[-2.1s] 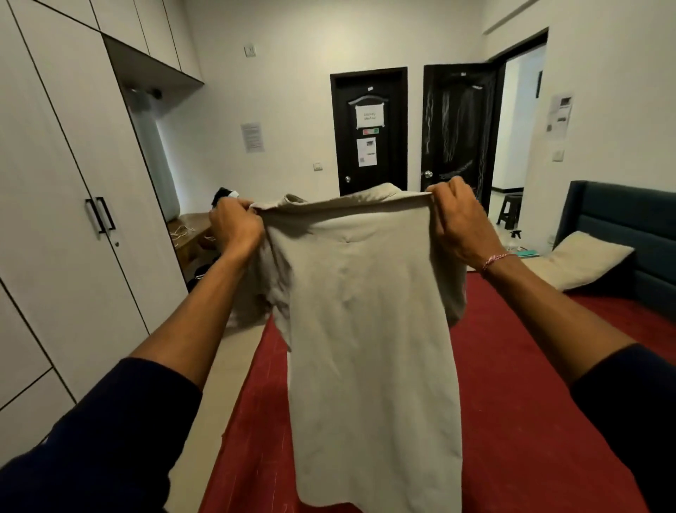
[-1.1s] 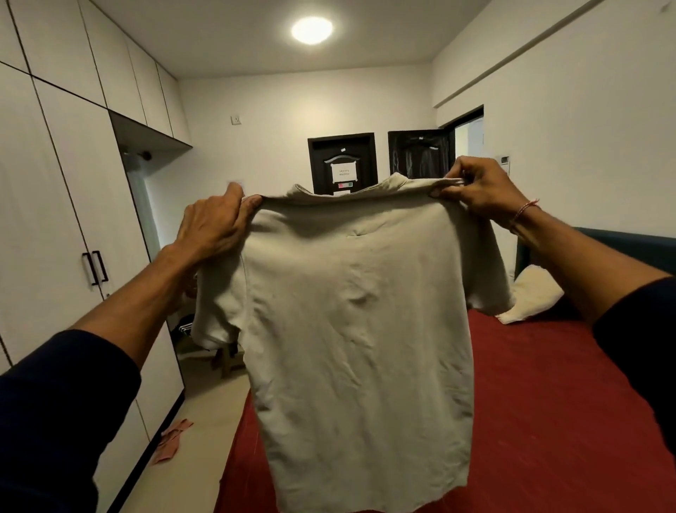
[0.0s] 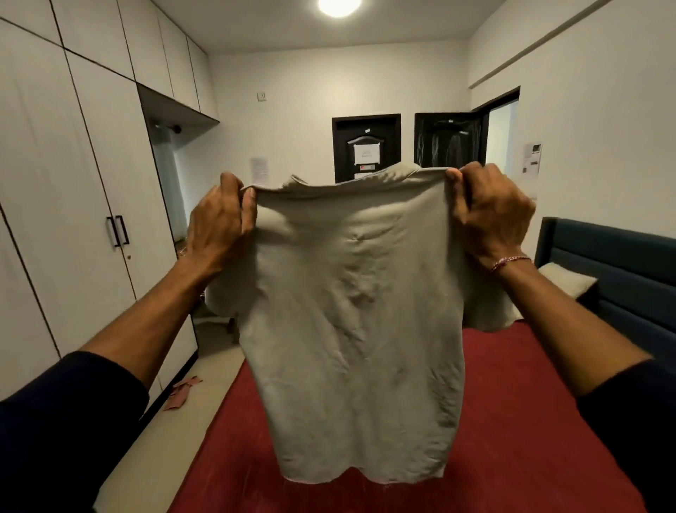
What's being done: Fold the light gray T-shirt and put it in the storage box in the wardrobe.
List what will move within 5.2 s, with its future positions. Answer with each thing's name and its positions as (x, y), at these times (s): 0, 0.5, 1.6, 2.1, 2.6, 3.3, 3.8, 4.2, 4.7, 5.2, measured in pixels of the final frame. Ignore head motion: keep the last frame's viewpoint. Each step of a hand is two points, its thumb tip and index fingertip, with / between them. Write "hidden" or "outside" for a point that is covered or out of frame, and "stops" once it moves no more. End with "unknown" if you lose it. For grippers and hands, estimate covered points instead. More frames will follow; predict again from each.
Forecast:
light gray T-shirt: (354, 323) (351, 406) (348, 506) (361, 510) (341, 488) (343, 486) (341, 488) (336, 494) outside outside
left hand: (250, 186)/(238, 191) (277, 280)/(267, 284) (307, 425)/(299, 429) (358, 446)/(360, 434) (403, 455)/(403, 440) (411, 455)/(404, 438) (416, 463)/(404, 439) (404, 456)/(403, 439) (305, 463)/(301, 454) (276, 455)/(273, 454)
right hand: (456, 170)/(467, 183) (420, 272)/(431, 282) (382, 421)/(390, 424) (386, 427)/(395, 429) (414, 452)/(415, 454) (430, 451)/(428, 459) (437, 463)/(447, 456) (408, 464)/(420, 443) (344, 463)/(346, 445) (290, 460)/(300, 448)

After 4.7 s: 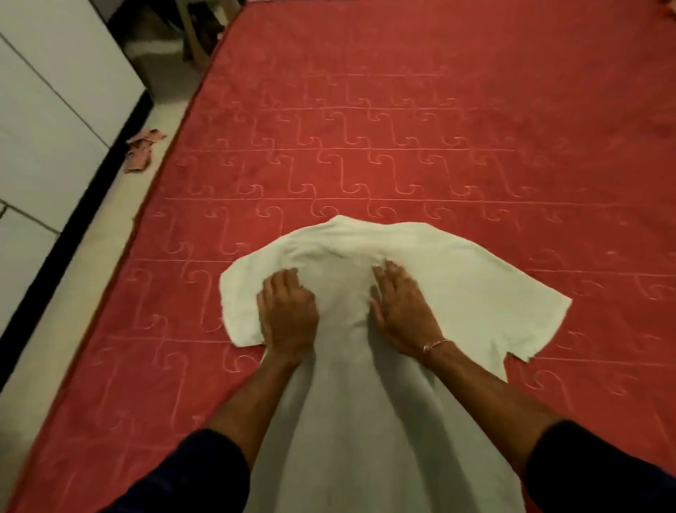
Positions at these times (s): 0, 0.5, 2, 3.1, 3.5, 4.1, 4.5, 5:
light gray T-shirt: (370, 391) (366, 386) (360, 344) (369, 391) (357, 463) outside outside (359, 488)
left hand: (300, 292)/(293, 276) (248, 272)/(243, 270) (200, 273)/(200, 273) (214, 318)/(203, 329) (235, 475)/(230, 486) outside outside outside
right hand: (371, 297)/(377, 265) (274, 280)/(293, 257) (234, 309)/(260, 261) (254, 335)/(272, 302) outside outside outside outside

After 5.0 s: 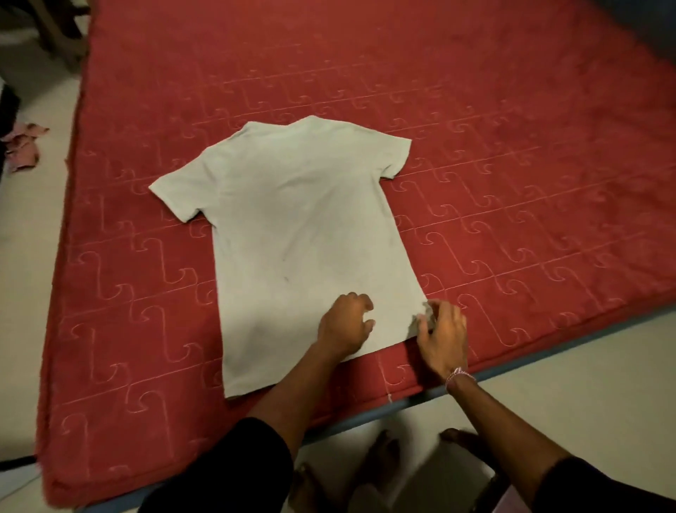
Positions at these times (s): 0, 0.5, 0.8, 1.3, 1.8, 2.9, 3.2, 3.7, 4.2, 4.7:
light gray T-shirt: (304, 245) (314, 244) (315, 244) (311, 238) (313, 229) (295, 260) (290, 265) (275, 237) (298, 256) (288, 226)
left hand: (373, 320)/(370, 306) (423, 330)/(419, 295) (431, 351)/(419, 300) (393, 265)/(413, 251) (398, 228)/(405, 230) (293, 234)/(300, 228) (292, 240)/(302, 225) (333, 247)/(325, 218) (321, 212)/(316, 205) (308, 152)/(312, 168)
right hand: (420, 317)/(429, 309) (431, 315)/(438, 320) (429, 320)/(450, 322) (417, 289)/(427, 288) (420, 285)/(426, 287) (349, 328)/(346, 315) (329, 324)/(331, 314) (331, 315)/(346, 284) (343, 238)/(361, 232) (336, 152)/(339, 154)

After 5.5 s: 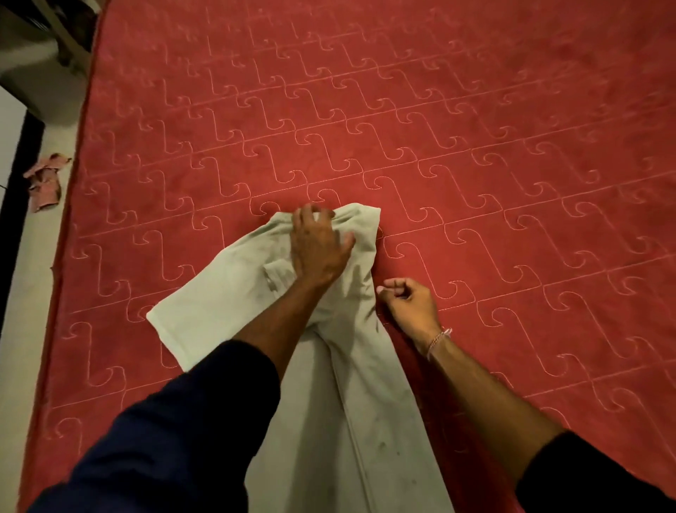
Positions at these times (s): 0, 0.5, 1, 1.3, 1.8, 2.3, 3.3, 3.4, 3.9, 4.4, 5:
light gray T-shirt: (322, 370) (335, 369) (334, 362) (335, 361) (335, 356) (317, 357) (328, 363) (327, 361) (329, 363) (335, 363) (329, 365)
left hand: (352, 230)/(331, 216) (369, 198)/(360, 212) (352, 209)/(357, 196) (357, 207)/(348, 191) (362, 201)/(349, 195) (250, 241)/(249, 260) (263, 284)/(258, 282) (264, 284)/(260, 284) (310, 237)/(309, 240) (352, 274)/(336, 247) (343, 278)/(335, 247)
right hand: (378, 290)/(382, 287) (364, 322)/(379, 321) (374, 310)/(396, 300) (361, 285)/(366, 251) (327, 267)/(347, 232) (339, 266)/(342, 235) (313, 279)/(316, 242) (309, 285)/(314, 238) (337, 241)/(332, 239) (364, 250)/(367, 239) (354, 270)/(359, 242)

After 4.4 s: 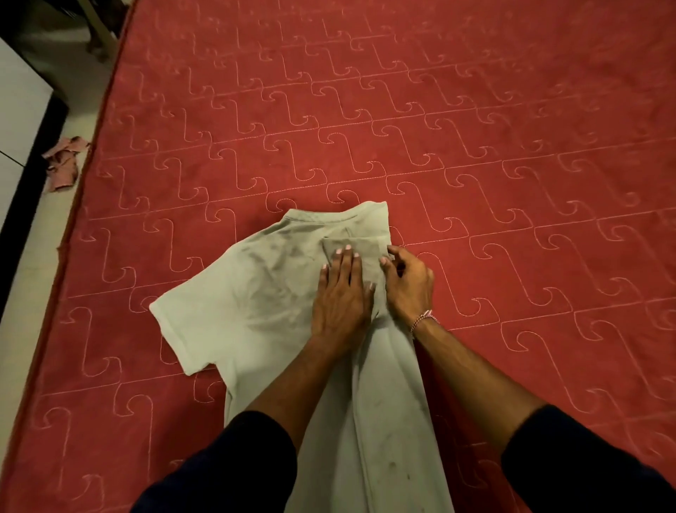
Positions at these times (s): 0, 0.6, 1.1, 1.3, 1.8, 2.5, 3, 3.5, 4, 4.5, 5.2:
light gray T-shirt: (343, 376) (337, 376) (326, 416) (310, 441) (306, 477) (331, 487) (364, 471) (352, 477) (352, 493) outside (348, 505)
left hand: (369, 282)/(353, 251) (360, 285)/(353, 251) (298, 371)/(296, 331) (269, 416)/(268, 377) outside (248, 480)/(241, 495) (330, 485)/(337, 483) outside/(292, 508) outside outside outside
right hand: (383, 257)/(387, 246) (371, 277)/(378, 249) (342, 356)/(344, 317) (313, 438)/(317, 401) outside outside outside outside outside outside outside

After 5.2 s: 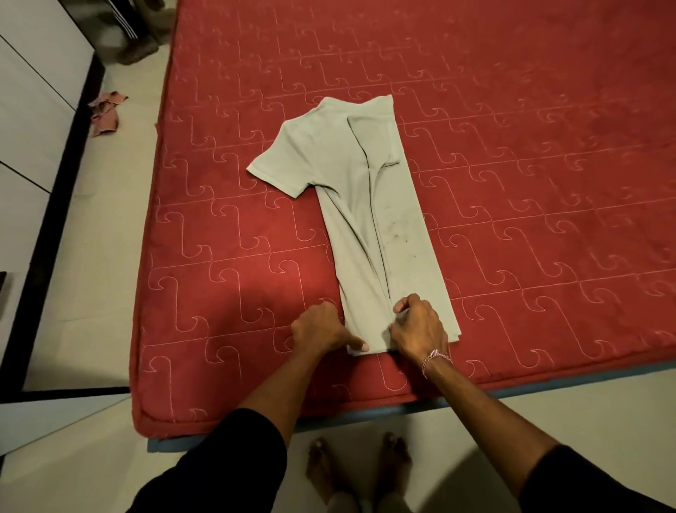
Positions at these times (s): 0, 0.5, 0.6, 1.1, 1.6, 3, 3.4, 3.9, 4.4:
light gray T-shirt: (375, 222) (370, 222) (371, 220) (372, 204) (367, 185) (369, 193) (370, 193) (366, 199) (371, 206)
left hand: (370, 345)/(333, 331) (327, 248)/(320, 249) (315, 227)/(305, 225) (287, 167)/(280, 168) (345, 114)/(357, 112) (306, 111)/(303, 124) (307, 112)/(305, 111) (332, 168)/(333, 161) (334, 190)/(328, 175)
right hand: (395, 328)/(396, 312) (344, 255)/(339, 240) (335, 234)/(329, 221) (322, 216)/(323, 187) (345, 88)/(341, 126) (368, 126)/(380, 135) (372, 127)/(383, 132) (355, 175)/(363, 183) (359, 173)/(360, 179)

